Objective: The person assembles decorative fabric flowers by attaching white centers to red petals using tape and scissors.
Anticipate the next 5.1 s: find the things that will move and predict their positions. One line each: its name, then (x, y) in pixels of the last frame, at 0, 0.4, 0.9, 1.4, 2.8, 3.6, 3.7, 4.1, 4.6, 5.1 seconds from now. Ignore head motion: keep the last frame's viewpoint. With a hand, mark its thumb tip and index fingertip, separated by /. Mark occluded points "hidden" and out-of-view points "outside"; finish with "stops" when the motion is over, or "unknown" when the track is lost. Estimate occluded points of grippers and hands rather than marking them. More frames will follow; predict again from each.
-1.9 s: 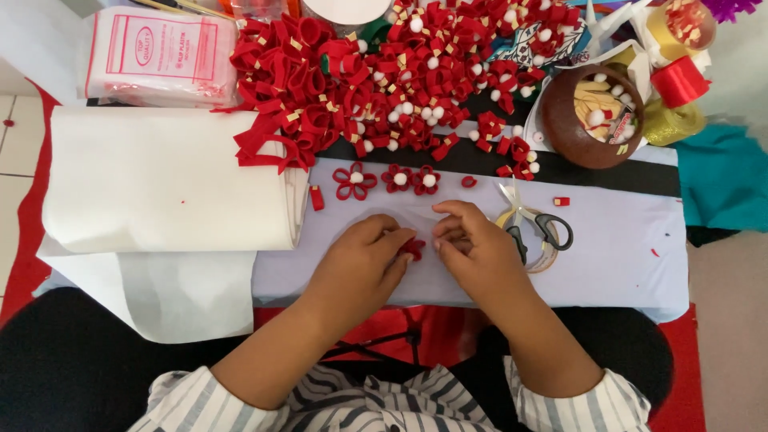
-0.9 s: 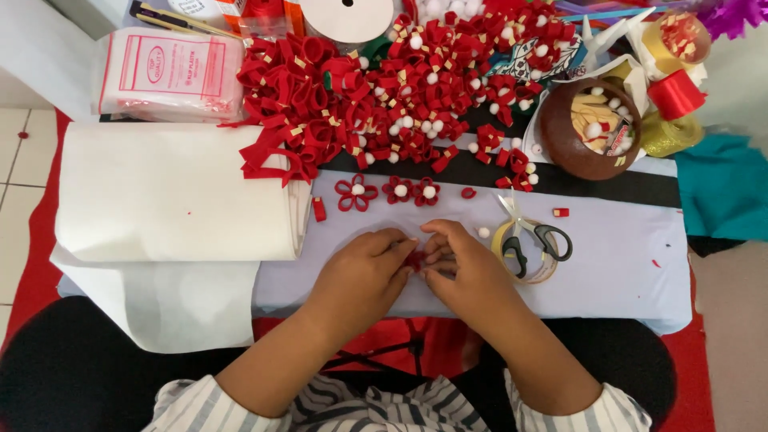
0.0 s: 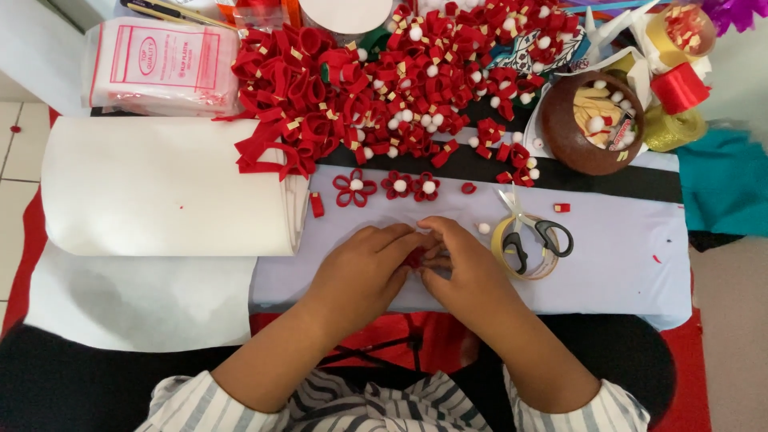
left hand: (409, 261)/(423, 229) (407, 257)/(425, 229) (412, 256)/(424, 231) (398, 266)/(416, 224) (393, 272)/(404, 223) (402, 268)/(409, 231) (403, 263)/(409, 230) (405, 257)/(410, 232) (406, 257)/(413, 231) (394, 254)/(412, 242)
right hand: (423, 269)/(420, 221) (425, 269)/(418, 222) (424, 269)/(417, 223) (429, 265)/(419, 223) (428, 252)/(418, 237) (426, 231)/(408, 235) (425, 230)/(407, 232) (424, 231)/(408, 232) (428, 230)/(408, 225) (540, 235)/(557, 210)

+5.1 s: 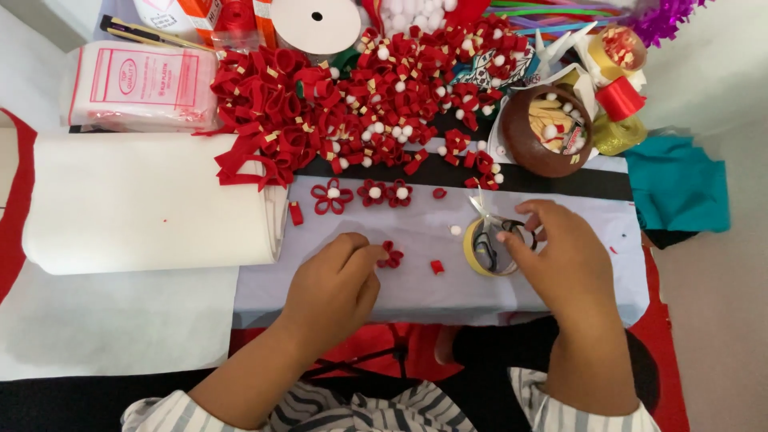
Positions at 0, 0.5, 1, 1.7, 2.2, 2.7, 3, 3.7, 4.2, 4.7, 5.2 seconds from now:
black-handled scissors: (494, 228) (492, 227) (569, 212) (584, 212) (553, 219) (596, 216) (563, 210) (452, 286) (445, 308) (442, 305) (439, 307)
yellow tape roll: (492, 246) (492, 246) (492, 246) (538, 236) (518, 251) (558, 233) (528, 247) (387, 321) (379, 317) (375, 312) (368, 312)
left hand: (369, 260)/(385, 246) (379, 271)/(392, 269) (381, 285)/(393, 276) (388, 296)/(403, 284) (401, 324)/(408, 314) (399, 323)/(407, 314) (405, 325)/(410, 316) (383, 285)/(396, 270) (378, 282)/(393, 269) stops
right hand: (505, 238)/(519, 214) (492, 249)/(504, 216) (543, 229)/(578, 191) (565, 224)/(600, 194) (542, 245)/(556, 212) (582, 239)/(606, 204) (539, 237)/(567, 197) (435, 314)/(439, 259) (439, 353)/(430, 292) (433, 348)/(424, 291) (431, 348)/(422, 294)

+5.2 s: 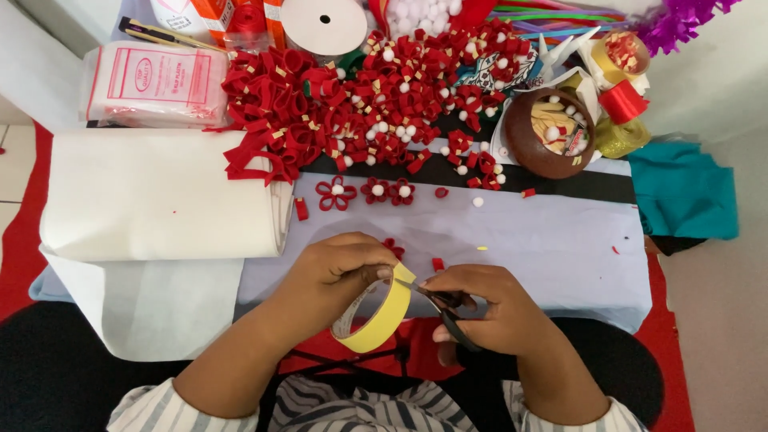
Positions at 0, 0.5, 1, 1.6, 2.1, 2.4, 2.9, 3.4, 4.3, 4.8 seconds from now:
black-handled scissors: (442, 304) (436, 302) (435, 296) (447, 259) (431, 265) (421, 280) (408, 289) (502, 243) (497, 247) (497, 247)
yellow tape roll: (372, 307) (367, 306) (365, 303) (321, 268) (327, 258) stops
small piece of yellow tape: hidden hidden (398, 266) (421, 222) (405, 232) (388, 250) (380, 262) (376, 234) (425, 265) (419, 288)
left hand: (384, 276)/(395, 268) (378, 273)/(395, 268) (380, 271)/(391, 264) (312, 236)/(331, 232) (314, 233)/(325, 221) (363, 245)/(374, 231) (366, 259)/(372, 258) (355, 231)/(366, 232) (398, 274)/(413, 260) (402, 283)/(416, 281)
right hand: (434, 344)/(425, 291) (431, 339)/(424, 288) (433, 328)/(424, 287) (442, 275)/(438, 237) (438, 278)/(425, 245) (428, 293)/(414, 260) (425, 305)/(403, 273) (509, 261)/(504, 234) (434, 261)/(435, 264) (430, 279)/(427, 282)

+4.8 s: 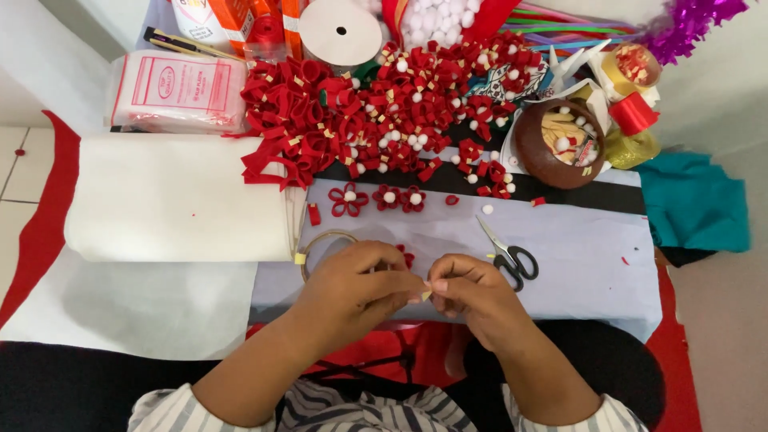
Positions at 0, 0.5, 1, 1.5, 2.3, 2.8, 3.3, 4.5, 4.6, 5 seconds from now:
small piece of yellow tape: (426, 292) (418, 284) (410, 277) (408, 277) (414, 286) (409, 289) (409, 294) (406, 291) (407, 288) (407, 283)
left hand: (410, 285)/(424, 284) (413, 297)/(416, 293) (400, 286)/(405, 268) (398, 286)/(402, 258) (400, 287)/(405, 256) (400, 294)/(403, 258) (401, 303)/(407, 257) (398, 298)/(400, 255) (400, 295)/(398, 257) (403, 289)/(396, 258)
right hand: (437, 282)/(434, 286) (425, 292)/(422, 294) (427, 288)/(416, 278) (437, 278)/(438, 263) (422, 284)/(420, 287) (417, 293)/(416, 288) (419, 300)/(418, 297) (415, 291)/(414, 291) (415, 291)/(414, 288) (414, 289)/(422, 262)

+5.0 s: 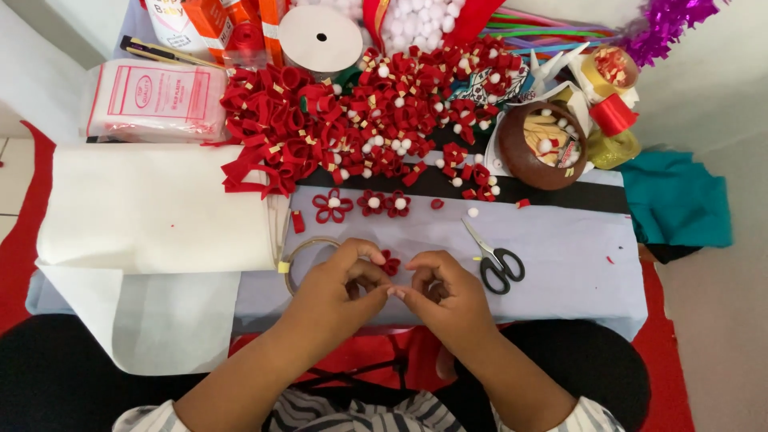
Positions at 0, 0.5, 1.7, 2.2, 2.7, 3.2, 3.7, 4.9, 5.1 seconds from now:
small piece of yellow tape: (391, 290) (389, 276) (370, 252) (371, 252) (372, 256) (376, 257) (382, 261) (392, 255) (397, 252)
left hand: (388, 296)/(380, 265) (380, 279)/(374, 251) (358, 260)/(360, 226) (358, 256)/(363, 228) (359, 261)/(366, 233) (363, 261)/(368, 235) (369, 258)/(377, 237) (373, 259)/(383, 237) (375, 262)/(383, 232)
right hand: (399, 295)/(407, 269) (398, 302)/(404, 284) (570, 166)/(572, 157) (505, 192)/(516, 182) (502, 190)/(499, 173) (507, 197)/(503, 188) (520, 183)/(523, 183) (488, 213)/(492, 213) (447, 238)/(441, 229)

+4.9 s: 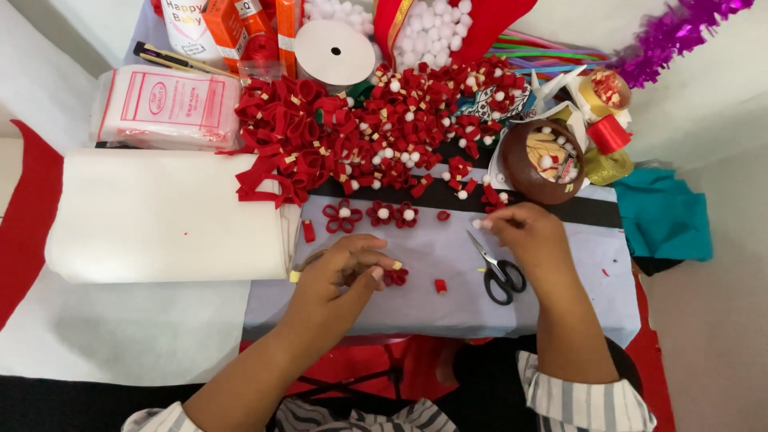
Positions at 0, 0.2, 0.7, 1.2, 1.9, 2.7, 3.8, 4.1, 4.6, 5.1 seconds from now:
small white pom-pom: hidden (448, 250) (414, 270) (409, 273) (407, 282) (421, 273) (408, 286) stops
left hand: (377, 269)/(388, 247) (379, 272)/(387, 242) (383, 288)/(390, 248) (382, 289)/(386, 242) (378, 280)/(382, 236) (383, 284)/(389, 235) (396, 293)/(400, 252) (402, 295)/(402, 256) stops
right hand: (485, 225)/(489, 225) (448, 249)/(442, 240) (418, 284)/(426, 262) (413, 285)/(419, 264) (430, 291)/(440, 266) (424, 279)/(433, 266) (410, 292)/(411, 284) (407, 301)/(411, 287) (413, 291)/(413, 285) (406, 291)/(409, 285)

